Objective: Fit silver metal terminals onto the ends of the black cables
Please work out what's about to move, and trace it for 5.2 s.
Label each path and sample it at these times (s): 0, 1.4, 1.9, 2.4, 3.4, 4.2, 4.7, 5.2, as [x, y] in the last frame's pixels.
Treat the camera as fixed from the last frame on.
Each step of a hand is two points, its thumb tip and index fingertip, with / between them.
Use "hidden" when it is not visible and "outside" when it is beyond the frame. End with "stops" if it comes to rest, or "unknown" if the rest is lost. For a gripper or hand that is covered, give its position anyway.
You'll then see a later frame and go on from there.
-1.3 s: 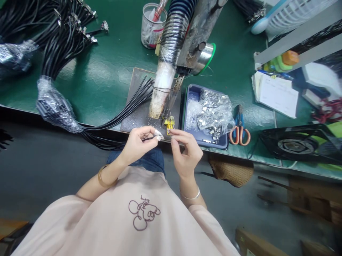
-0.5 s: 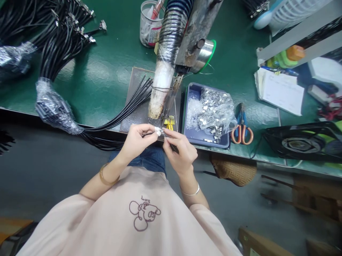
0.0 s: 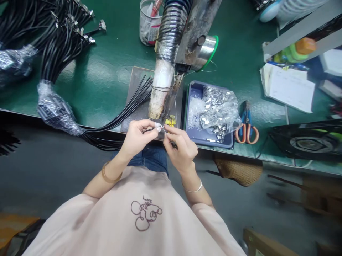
black cable: [148, 130] [148, 130] [148, 131] [149, 135] [148, 134] [148, 134] [148, 138] [148, 146]
silver metal terminal: [162, 129] [162, 130] [162, 129] [162, 133] [162, 129] [161, 130] [162, 131] [165, 142]
thin solder wire: hidden hidden hidden hidden [172, 111] [173, 113] [177, 113] [186, 99]
left hand: [160, 131]/[160, 131] [162, 132]/[159, 132] [161, 131]/[160, 132] [162, 136]/[162, 137] [158, 131]/[159, 136] [158, 131]/[160, 134] [158, 137]/[163, 135] [164, 147]/[167, 147]
right hand: [165, 134]/[162, 139] [164, 133]/[162, 137] [166, 133]/[162, 136] [168, 132]/[167, 136] [166, 132]/[162, 135] [164, 133]/[163, 138] [174, 135]/[171, 137] [198, 135]/[191, 140]

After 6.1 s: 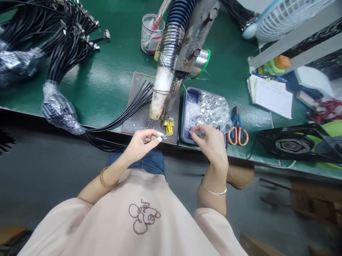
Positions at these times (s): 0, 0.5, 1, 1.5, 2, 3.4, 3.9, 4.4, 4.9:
black cable: [149, 140] [150, 141] [151, 141] [153, 142] [152, 144] [149, 134] [142, 150] hidden hidden
thin solder wire: [187, 95] [185, 96] [177, 117] [171, 120] [171, 121] [175, 114] [202, 116] hidden hidden
left hand: [165, 140]/[163, 140] [163, 139]/[158, 141] [161, 139]/[157, 144] [159, 138]/[157, 146] [159, 140]/[158, 147] [159, 133]/[159, 136] [153, 148]/[154, 147] [133, 112]/[136, 116] [134, 117]/[137, 121]
right hand: [191, 131]/[191, 134] [197, 130]/[197, 133] [184, 131]/[183, 131] [169, 133]/[166, 132] [167, 135]/[164, 134] [165, 137]/[163, 141] [221, 139]/[221, 139] [206, 132]/[208, 137] [207, 135]/[209, 137]

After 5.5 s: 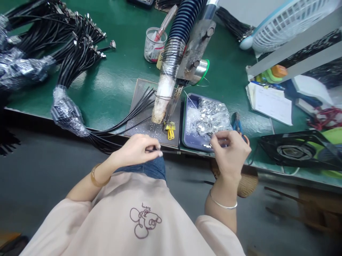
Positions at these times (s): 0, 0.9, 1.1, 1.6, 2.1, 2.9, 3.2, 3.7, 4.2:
black cable: [150, 150] [151, 142] [151, 142] [151, 143] [155, 144] [149, 141] [149, 139] [150, 135] [151, 133]
silver metal terminal: [213, 136] [169, 139] [168, 139] [164, 139] [164, 141] [164, 140] [164, 136] [164, 134] [164, 133]
left hand: [158, 153]/[156, 155] [167, 144]/[162, 143] [167, 145]/[161, 143] [168, 144]/[162, 144] [162, 143]/[164, 148] [167, 141]/[161, 143] [165, 139]/[162, 141] [164, 134]/[159, 139] [164, 133]/[162, 137]
right hand: [213, 136]/[215, 140] [173, 139]/[172, 142] [172, 139]/[172, 143] [166, 141]/[163, 141] [168, 143]/[165, 146] [167, 144]/[165, 145] [169, 140]/[168, 142] [167, 138]/[166, 141] [167, 136]/[166, 139]

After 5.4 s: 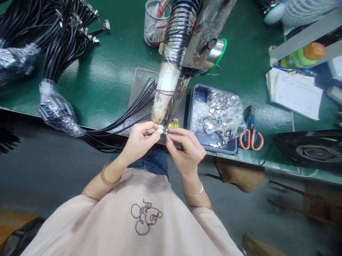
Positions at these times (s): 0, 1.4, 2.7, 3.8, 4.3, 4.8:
black cable: [150, 133] [149, 135] [149, 137] [153, 143] [147, 148] [150, 157]
silver metal terminal: [165, 131] [164, 132] [164, 134] [168, 138] [161, 145] [169, 162]
left hand: [163, 133]/[161, 135] [162, 137]/[162, 137] [161, 137]/[162, 138] [164, 142]/[166, 143] [163, 148]/[161, 156] [166, 162]/[166, 165]
right hand: [168, 135]/[166, 140] [167, 137]/[166, 142] [168, 137]/[167, 142] [174, 137]/[172, 140] [164, 148]/[161, 148] [202, 133]/[203, 138]

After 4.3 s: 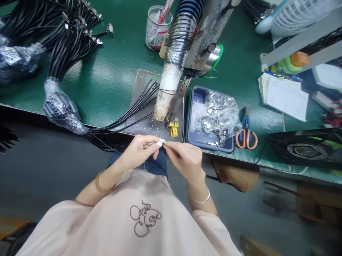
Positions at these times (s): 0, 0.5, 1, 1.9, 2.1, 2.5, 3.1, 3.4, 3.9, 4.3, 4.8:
black cable: [150, 145] [153, 154] [153, 142] [156, 142] [157, 143] [157, 145] [150, 142] [151, 137] [152, 132] [153, 137] [149, 161]
silver metal terminal: [164, 142] [171, 158] [168, 141] [171, 139] [171, 139] [168, 142] [167, 140] [165, 134] [167, 129] [167, 134] hidden
thin solder wire: hidden [198, 94] [197, 95] [183, 117] [182, 117] [182, 120] [184, 123] [182, 118] [179, 114] [181, 113] [219, 126]
left hand: [165, 144]/[163, 153] [168, 158]/[167, 161] [168, 145]/[165, 144] [162, 142]/[162, 147] [162, 142]/[162, 148] [162, 142]/[163, 149] [166, 142]/[164, 148] [163, 137]/[165, 139] [162, 131]/[165, 134] [161, 136]/[162, 141] [159, 161]/[154, 167]
right hand: [166, 145]/[163, 144] [201, 132]/[202, 136] [200, 134]/[202, 137] [176, 141]/[172, 139] [175, 141]/[172, 138] [172, 142]/[168, 139] [186, 143]/[187, 141] [169, 139]/[166, 143] [170, 133]/[167, 135] [169, 138]/[169, 143] [231, 147]/[232, 142]

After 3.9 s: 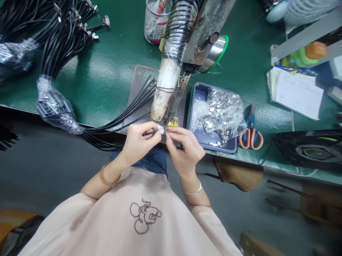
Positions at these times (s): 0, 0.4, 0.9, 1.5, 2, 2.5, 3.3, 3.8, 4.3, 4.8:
black cable: [149, 133] [150, 138] [147, 161] hidden hidden hidden hidden hidden hidden hidden
black cable: hidden hidden hidden [144, 134] [141, 140] [150, 141] [151, 146] [151, 146] [147, 145] [146, 141]
silver metal terminal: hidden hidden hidden [211, 135] [213, 148] [166, 137] [166, 142] [165, 143] [162, 144] [164, 139]
thin solder wire: [177, 114] [179, 113] [220, 126] [200, 90] [192, 93] hidden hidden hidden hidden hidden
left hand: [159, 132]/[162, 135] [159, 137]/[159, 142] [157, 162]/[151, 168] [149, 128]/[154, 128] [160, 143]/[158, 143] [164, 141]/[163, 141] [165, 144]/[165, 151] [165, 147]/[165, 149] [164, 146]/[158, 150] [165, 142]/[158, 143]
right hand: [167, 133]/[165, 137] [167, 139]/[166, 144] [232, 149]/[233, 144] [211, 134]/[213, 138] [216, 140]/[221, 148] [168, 139]/[165, 142] [168, 142]/[167, 147] [167, 141]/[166, 144] [179, 144]/[175, 144] [168, 143]/[168, 144]

